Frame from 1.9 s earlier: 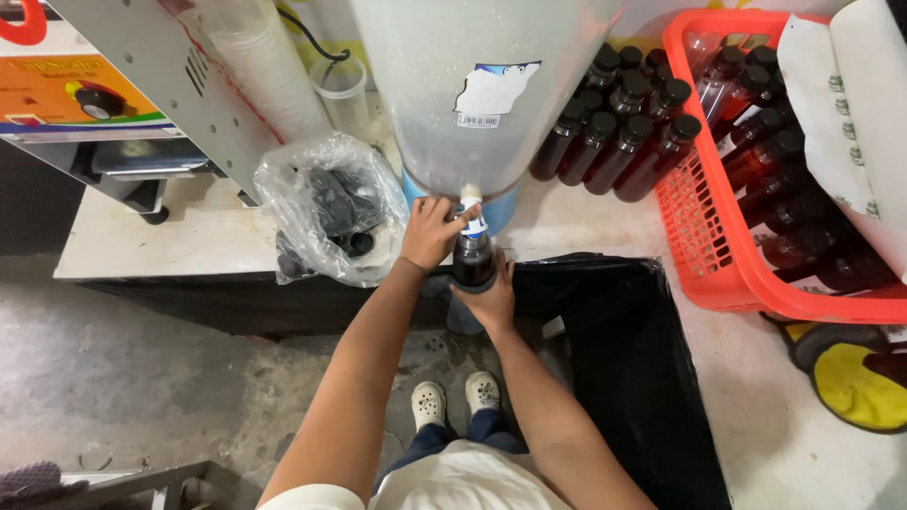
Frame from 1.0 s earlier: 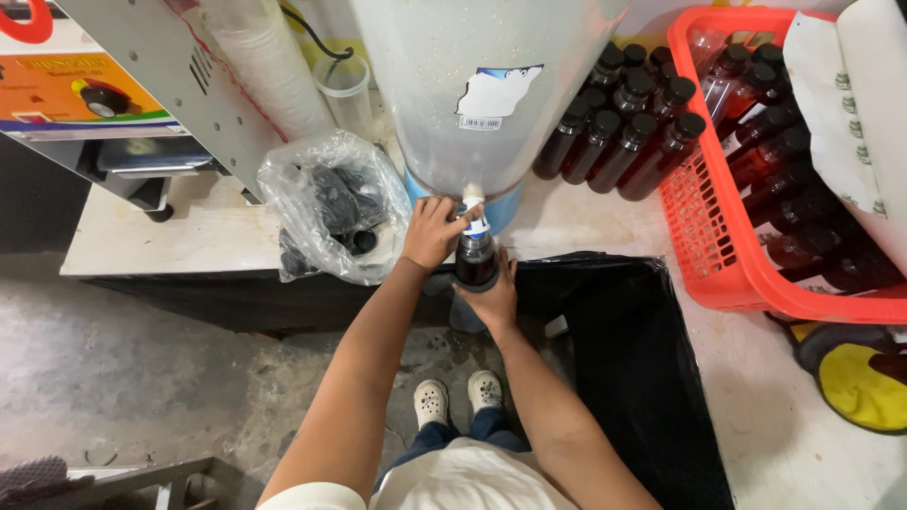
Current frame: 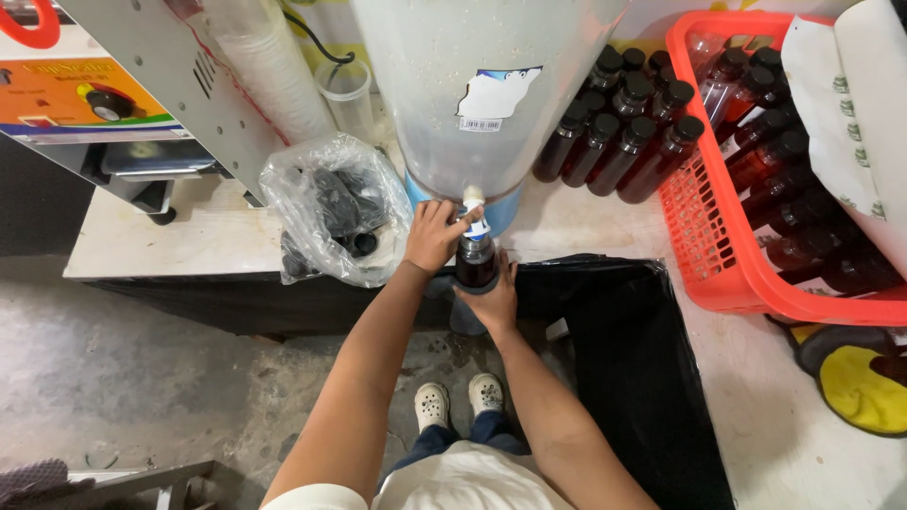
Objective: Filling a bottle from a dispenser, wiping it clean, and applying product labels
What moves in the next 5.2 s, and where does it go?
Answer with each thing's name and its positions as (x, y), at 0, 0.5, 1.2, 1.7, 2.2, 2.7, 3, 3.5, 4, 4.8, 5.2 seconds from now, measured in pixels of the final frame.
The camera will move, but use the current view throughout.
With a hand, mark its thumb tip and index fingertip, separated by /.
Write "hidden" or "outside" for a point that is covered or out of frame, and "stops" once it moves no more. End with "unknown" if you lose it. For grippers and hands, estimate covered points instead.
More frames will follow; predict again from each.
clear plastic bottle of dark drink: (476, 262) (475, 262) (475, 262) (476, 266) (481, 281) (486, 319) (457, 342) (378, 349) (333, 369) (419, 331) (471, 291)
black bottle cap: (366, 245) (366, 245) (366, 245) (366, 245) (366, 245) (366, 245) (366, 245) (366, 245) (360, 242) (471, 217) (478, 235)
grey cloth: (468, 312) (467, 312) (468, 313) (466, 316) (466, 332) (438, 315) (416, 339) (417, 356) (367, 374) (446, 347) (464, 366)
left hand: (461, 217)/(481, 209) (461, 217)/(481, 210) (461, 215)/(476, 212) (461, 227)/(480, 203) (457, 240)/(445, 205) (512, 370)/(466, 280) (487, 381)/(446, 304) (414, 368)/(363, 321) (370, 381)/(313, 340) (450, 361)/(411, 308) (492, 336)/(460, 289)
right hand: (453, 290)/(498, 248) (451, 290)/(499, 248) (451, 290)/(499, 248) (454, 292)/(496, 253) (458, 306)/(501, 271) (467, 325)/(521, 286) (444, 346)/(471, 319) (419, 370)/(385, 326) (363, 250)/(351, 243) (448, 224)/(449, 176) (495, 298)/(471, 220)

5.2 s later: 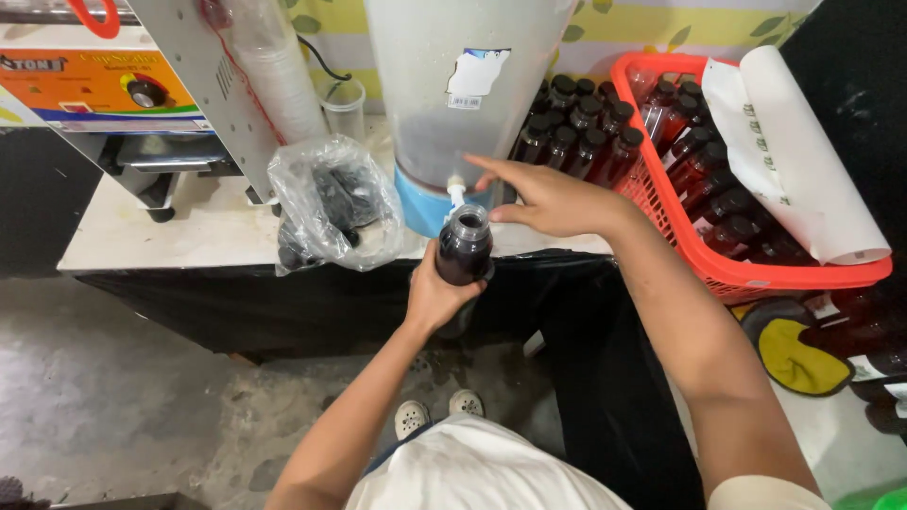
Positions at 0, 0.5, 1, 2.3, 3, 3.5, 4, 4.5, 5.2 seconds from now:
clear plastic bottle of dark drink: (463, 248) (469, 234) (463, 227) (461, 219) (459, 217) (455, 207) (461, 199) (469, 197) (474, 188)
black bottle cap: (471, 190) (483, 200) (470, 188) (475, 170) (465, 176) (463, 162) (471, 153) (478, 148) (484, 135)
grey cloth: (458, 315) (457, 301) (452, 298) (448, 291) (450, 293) (443, 283) (447, 278) (457, 279) (458, 274)
left hand: (483, 285)/(454, 249) (490, 273)/(460, 231) (484, 263)/(457, 220) (477, 271)/(468, 211) (473, 273)/(466, 216) (469, 260)/(458, 205) (476, 252)/(463, 199) (485, 254)/(474, 196) (484, 243)/(480, 185)
right hand: (489, 221)/(469, 161) (484, 235)/(460, 201) (451, 218)/(456, 180) (490, 193)/(450, 178) (465, 201)/(446, 168) (478, 180)/(440, 166) (471, 182)/(453, 146) (477, 177)/(431, 129) (498, 164)/(440, 117)

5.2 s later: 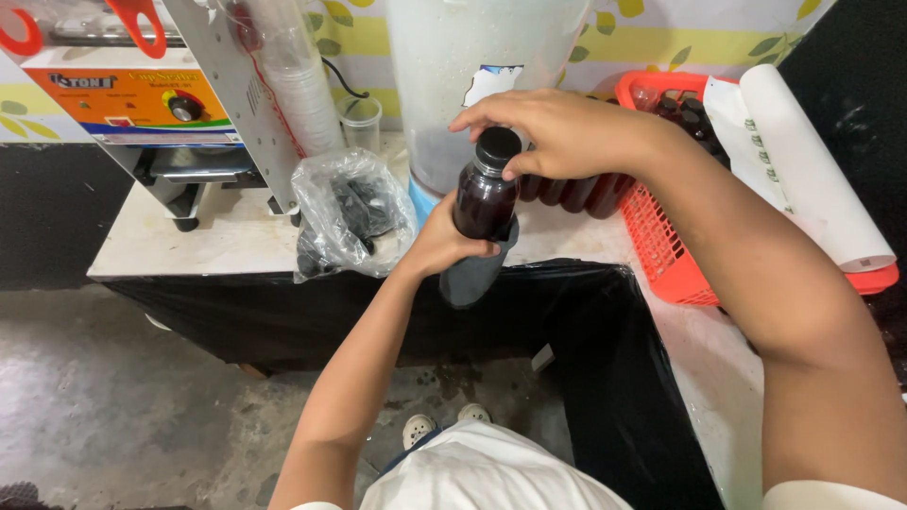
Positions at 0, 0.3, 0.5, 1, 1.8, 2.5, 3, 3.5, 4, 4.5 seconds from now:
clear plastic bottle of dark drink: (486, 195) (490, 204) (489, 204) (480, 205) (478, 193) (473, 192) (455, 165) (480, 193) (468, 225) (471, 189)
black bottle cap: (497, 144) (496, 149) (489, 149) (483, 153) (470, 134) (471, 137) (444, 111) (471, 139) (452, 184) (460, 158)
grey cloth: (471, 278) (472, 279) (474, 279) (471, 274) (474, 271) (470, 268) (472, 262) (478, 280) (485, 306) (490, 269)
left hand: (495, 248)/(491, 193) (499, 251)/(495, 192) (503, 248)/(490, 193) (502, 247)/(484, 192) (501, 231)/(475, 181) (499, 228)/(462, 199) (488, 218)/(459, 178) (497, 205)/(470, 156) (493, 202)/(485, 181) (495, 179)/(492, 161)
right hand: (510, 171)/(457, 128) (480, 173)/(496, 153) (472, 151)/(493, 123) (469, 161)/(474, 131) (458, 128)/(475, 102) (465, 130)/(478, 128) (502, 183)/(541, 129) (456, 274)/(502, 226) (447, 281)/(482, 211) (446, 230)/(484, 170)

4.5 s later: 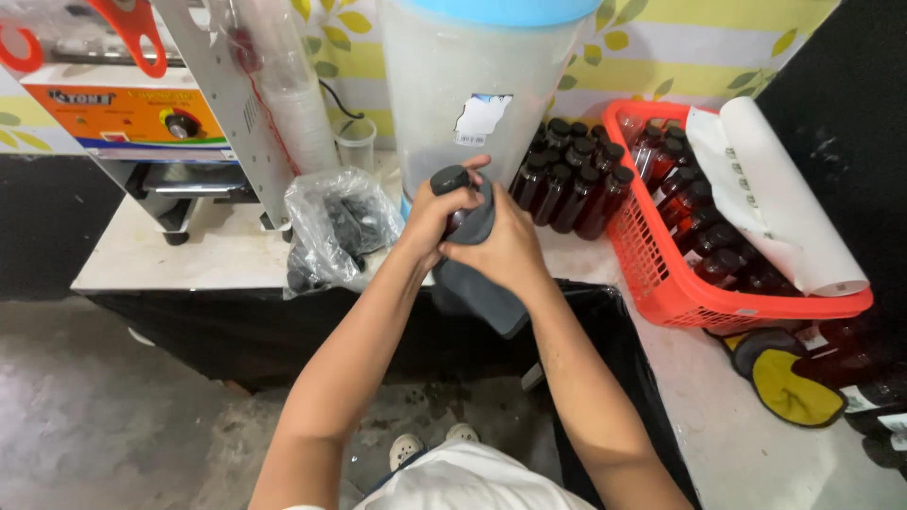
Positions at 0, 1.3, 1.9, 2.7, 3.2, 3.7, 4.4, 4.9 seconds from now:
clear plastic bottle of dark drink: (461, 210) (457, 229) (464, 214) (464, 221) (453, 228) (457, 219) (457, 224) (458, 214)
black bottle cap: (449, 180) (429, 171) (452, 182) (454, 191) (413, 171) (451, 189) (429, 171) (450, 185)
grey cloth: (478, 288) (472, 315) (479, 294) (486, 296) (490, 324) (485, 294) (484, 324) (480, 299)
left hand: (483, 201)/(480, 183) (461, 191)/(453, 142) (484, 208)/(483, 185) (487, 214)/(486, 193) (439, 185)/(429, 137) (484, 212)/(484, 190) (461, 194)/(454, 148) (479, 209)/(474, 187)
right hand: (435, 249)/(473, 191) (456, 289)/(471, 225) (448, 242)/(456, 189) (444, 264)/(480, 194) (457, 293)/(474, 241) (429, 255)/(474, 196) (450, 282)/(494, 221) (437, 248)/(470, 199)

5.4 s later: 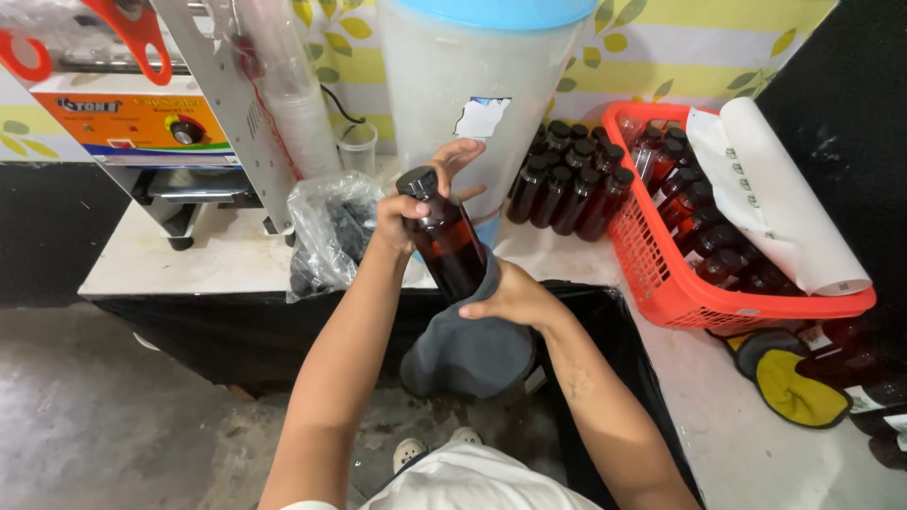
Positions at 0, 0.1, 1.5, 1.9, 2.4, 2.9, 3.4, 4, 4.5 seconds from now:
clear plastic bottle of dark drink: (449, 246) (451, 246) (463, 226) (464, 220) (462, 226) (465, 217) (465, 222) (457, 206) (457, 217)
black bottle cap: (418, 181) (422, 180) (418, 176) (450, 183) (420, 172) (452, 183) (418, 166) (441, 173) (427, 167)
grey cloth: (469, 351) (470, 353) (493, 315) (484, 287) (494, 317) (490, 295) (497, 309) (482, 299) (492, 305)
left hand: (427, 214)/(449, 196) (425, 212)/(449, 195) (450, 185)/(444, 174) (487, 195)/(480, 182) (446, 179)/(444, 147) (487, 199)/(482, 181) (444, 183)/(441, 168) (473, 190)/(466, 171) (464, 193)/(456, 172)
right hand: (453, 313)/(457, 256) (453, 313)/(460, 257) (464, 280)/(474, 226) (459, 263)/(497, 196) (468, 276)/(477, 233) (456, 260)/(495, 191) (478, 270)/(480, 226) (453, 245)/(478, 178) (451, 281)/(471, 202)

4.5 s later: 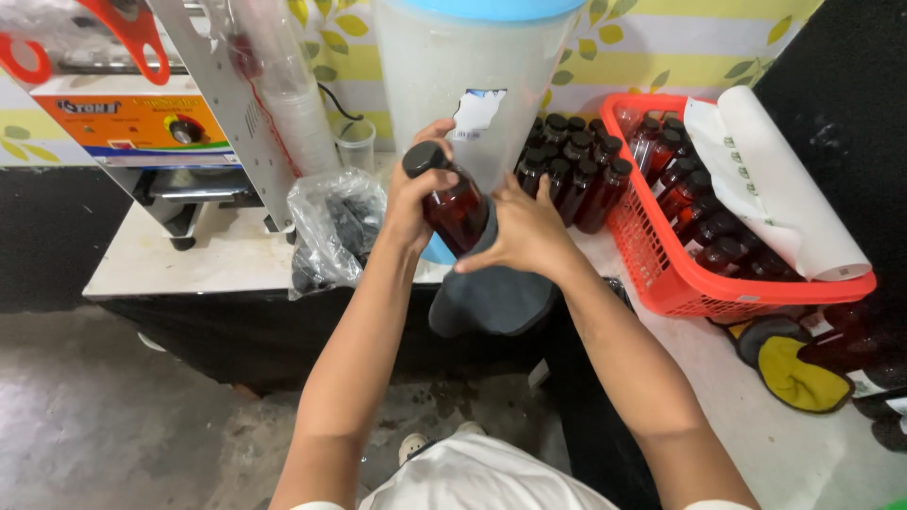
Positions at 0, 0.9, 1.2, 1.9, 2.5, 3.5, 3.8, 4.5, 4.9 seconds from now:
clear plastic bottle of dark drink: (453, 208) (455, 215) (458, 206) (462, 230) (454, 221) (457, 224) (454, 226) (438, 211) (452, 235)
black bottle cap: (422, 159) (415, 162) (450, 181) (417, 164) (447, 196) (410, 168) (420, 178) (411, 179) (412, 185)
grey cloth: (490, 295) (496, 309) (485, 283) (510, 341) (477, 296) (489, 322) (476, 309) (462, 283) (485, 321)
left hand: (459, 183)/(451, 163) (448, 179)/(442, 163) (481, 197)/(481, 172) (436, 193)/(443, 170) (470, 220)/(470, 195) (444, 172)/(436, 153) (451, 186)/(444, 149) (442, 192)/(435, 176) (440, 201)/(436, 184)
right hand: (448, 272)/(468, 194) (461, 280)/(475, 214) (434, 248)/(465, 185) (488, 307)/(471, 254) (430, 261)/(462, 189) (466, 289)/(500, 241) (458, 283)/(495, 224) (436, 265)/(468, 204) (458, 296)/(479, 240)

